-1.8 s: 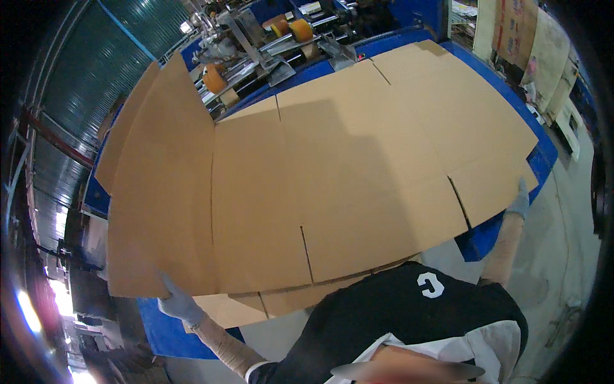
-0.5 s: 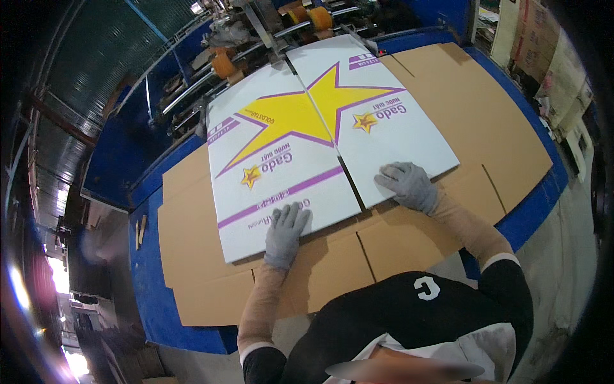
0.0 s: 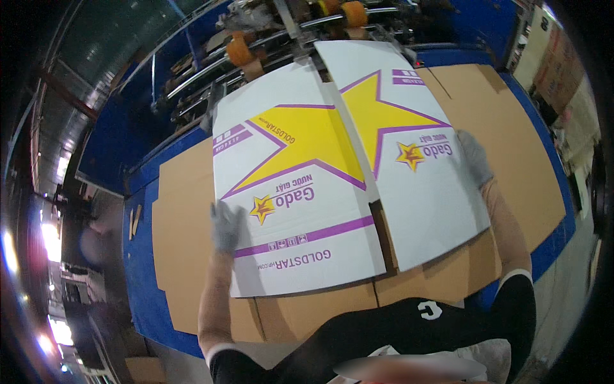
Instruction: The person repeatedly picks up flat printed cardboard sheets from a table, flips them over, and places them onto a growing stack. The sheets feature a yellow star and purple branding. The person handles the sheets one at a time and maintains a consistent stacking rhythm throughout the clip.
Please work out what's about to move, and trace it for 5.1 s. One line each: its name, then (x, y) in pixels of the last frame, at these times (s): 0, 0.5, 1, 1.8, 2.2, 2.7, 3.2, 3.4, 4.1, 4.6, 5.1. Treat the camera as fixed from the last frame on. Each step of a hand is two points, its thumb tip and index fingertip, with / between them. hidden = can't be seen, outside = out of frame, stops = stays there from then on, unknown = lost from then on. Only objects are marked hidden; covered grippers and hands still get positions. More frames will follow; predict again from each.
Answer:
cardboard sheet with yellow star print: (341, 168) (344, 167) (347, 178) (331, 127) (294, 65) (294, 65) (294, 65) (294, 65) (294, 65) hidden hidden
cardboard sheet with yellow star print: (499, 163) (499, 163) (499, 163) (499, 163) (499, 163) (304, 234) (275, 290) (309, 250) (357, 303) (324, 228) (354, 227)
left hand: (240, 212)/(225, 205) (206, 162)/(211, 165) (206, 157)/(203, 168) (305, 223)/(300, 198) (219, 273)/(195, 273) (203, 311)/(197, 320) (176, 338)/(167, 329) (241, 354)/(232, 347) (210, 332)/(196, 323) (175, 302)/(167, 295) (295, 300)/(306, 283)
right hand: (460, 138)/(455, 130) (433, 93)/(432, 89) (426, 93)/(434, 90) (399, 203)/(394, 162) (394, 153)/(400, 127) (409, 249)/(413, 228) (420, 241)/(421, 228) (459, 211)/(423, 228) (509, 217)/(514, 213) (553, 261)/(554, 248) (465, 264)/(486, 239)

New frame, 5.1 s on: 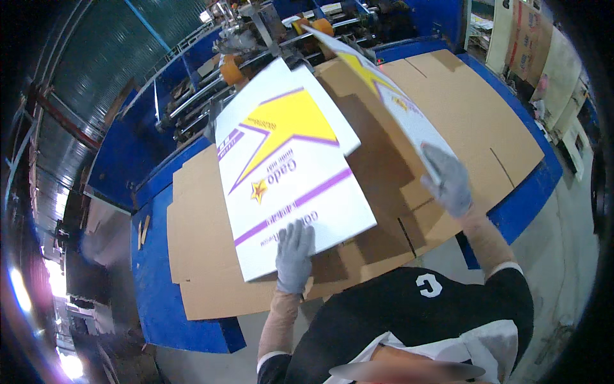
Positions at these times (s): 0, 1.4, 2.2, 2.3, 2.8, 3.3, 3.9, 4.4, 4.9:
cardboard sheet with yellow star print: (331, 163) (286, 102) (286, 102) (286, 102) (286, 102) hidden hidden hidden hidden
cardboard sheet with yellow star print: (465, 144) (310, 221) (324, 247) (332, 243) (357, 196) (340, 187) (345, 186) (341, 178) (326, 142)
left hand: (300, 248)/(307, 226) (220, 306)/(211, 322) (212, 330)/(196, 320) (232, 319)/(219, 311) (359, 289)/(360, 265) (181, 260)/(177, 255) (265, 267)/(260, 245) (314, 262)/(322, 247) (305, 237)/(296, 218)
right hand: (423, 177)/(426, 150) (405, 205)/(402, 189) (401, 212)/(397, 206) (408, 189)/(397, 198) (394, 108)/(373, 112) (524, 203)/(524, 204) (471, 161)/(476, 145) (400, 233)/(392, 216) (377, 184)/(385, 161)

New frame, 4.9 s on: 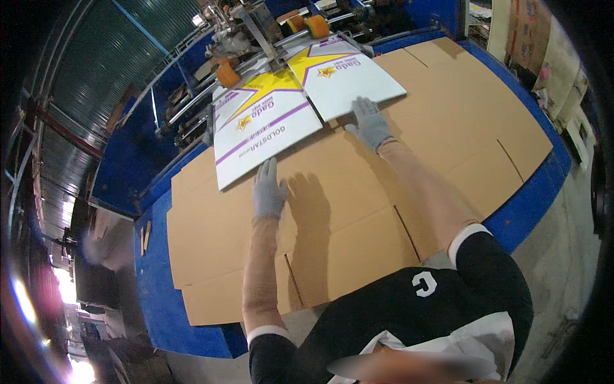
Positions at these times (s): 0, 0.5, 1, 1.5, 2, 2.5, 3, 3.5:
cardboard sheet with yellow star print: (302, 101) (282, 77) (282, 77) (282, 77) (282, 77) hidden hidden hidden
cardboard sheet with yellow star print: (345, 187) (316, 183) (307, 185) (345, 189) (370, 174) (360, 154) (334, 146) (334, 149)
left hand: (281, 183)/(271, 162) (223, 292)/(217, 303) (210, 316)/(201, 311) (269, 282)/(254, 264) (342, 267)/(336, 235) (147, 231)/(145, 230) (250, 246)/(241, 224) (309, 241)/(317, 225)
right hand: (351, 127)/(356, 103) (447, 160)/(452, 147) (466, 161)/(473, 150) (435, 111)/(417, 142) (389, 103)/(373, 110) (535, 175)/(531, 174) (462, 139)/(461, 117) (411, 199)/(401, 184)

